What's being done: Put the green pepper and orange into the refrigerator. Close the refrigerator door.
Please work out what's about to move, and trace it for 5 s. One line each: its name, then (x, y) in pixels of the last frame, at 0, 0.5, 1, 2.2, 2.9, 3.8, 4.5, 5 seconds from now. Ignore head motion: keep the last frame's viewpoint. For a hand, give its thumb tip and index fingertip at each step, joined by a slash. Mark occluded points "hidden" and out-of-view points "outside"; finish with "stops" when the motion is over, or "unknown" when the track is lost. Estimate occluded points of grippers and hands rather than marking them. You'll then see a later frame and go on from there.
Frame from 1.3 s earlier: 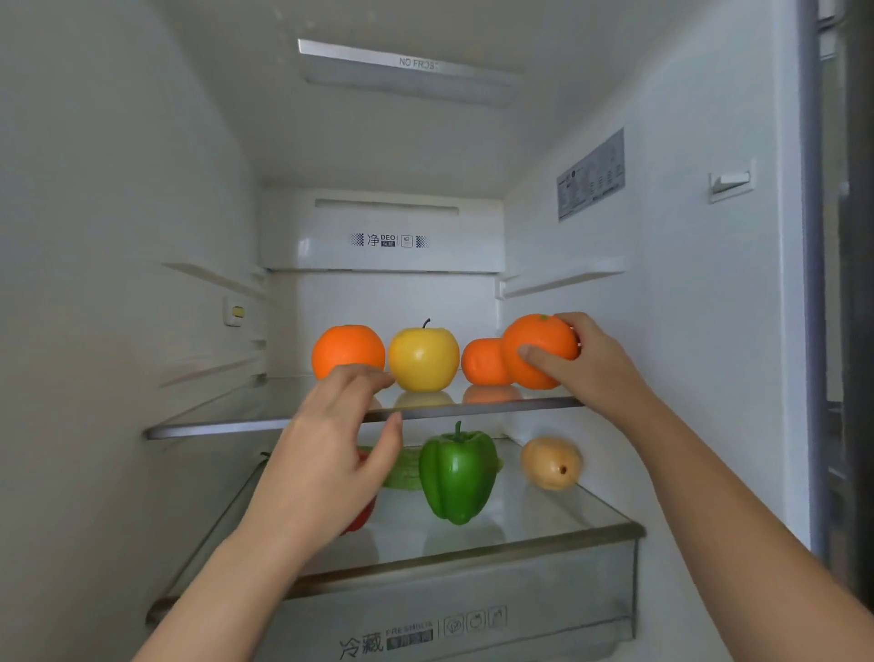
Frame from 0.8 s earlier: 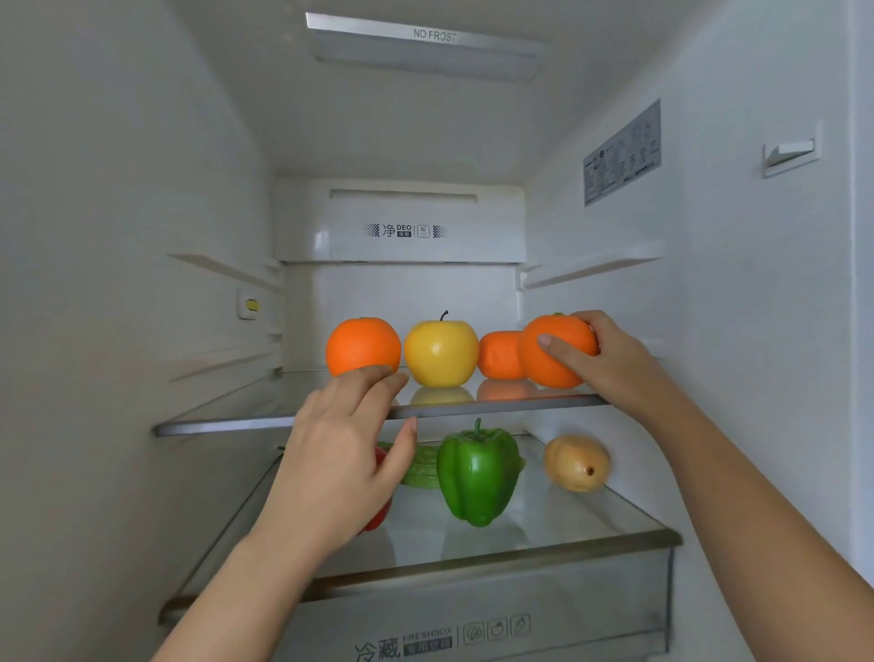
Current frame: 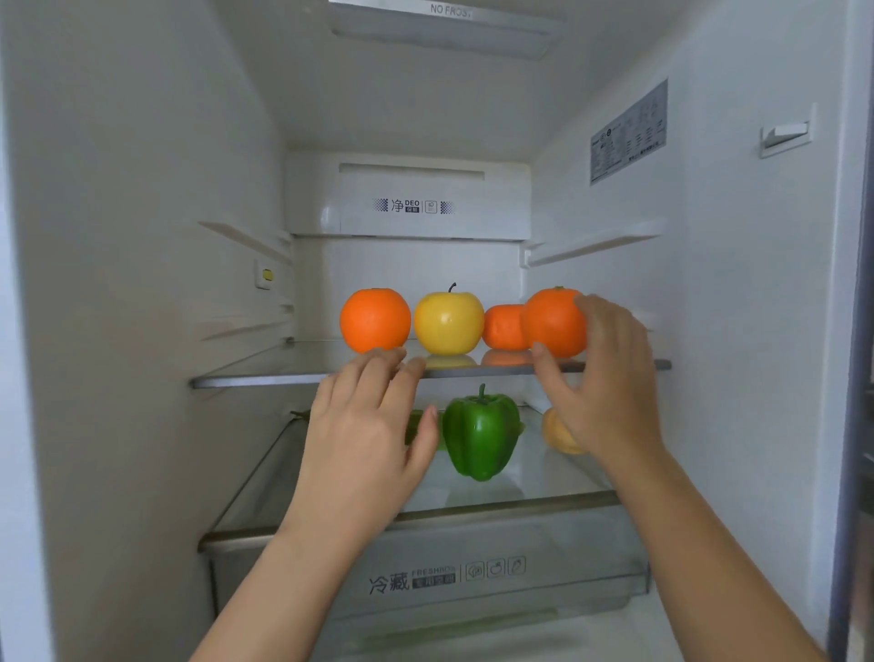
left hand: (424, 403)/(414, 367) (454, 650)/(437, 571) outside unknown
right hand: (536, 340)/(571, 298) (556, 640)/(574, 549) outside unknown

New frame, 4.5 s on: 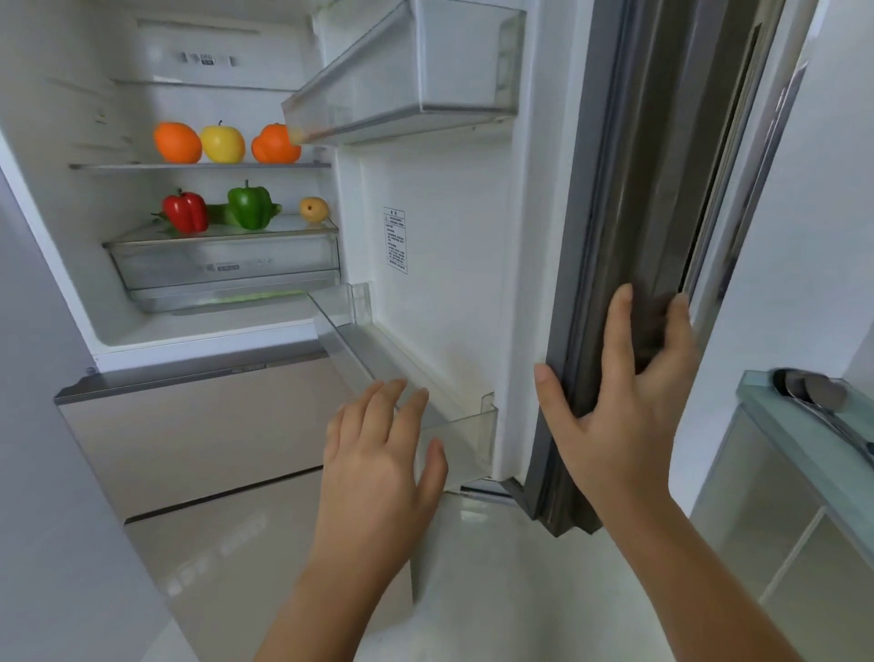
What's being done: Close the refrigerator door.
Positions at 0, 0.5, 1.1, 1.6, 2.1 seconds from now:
refrigerator door: (526, 239) (467, 254) (337, 255) (283, 246) (276, 243)
left hand: (429, 436)/(416, 398) (171, 522)/(172, 471) outside outside outside
right hand: (545, 351)/(629, 286) (289, 448)/(355, 361) outside/(4, 398) outside (35, 363)/(28, 307)

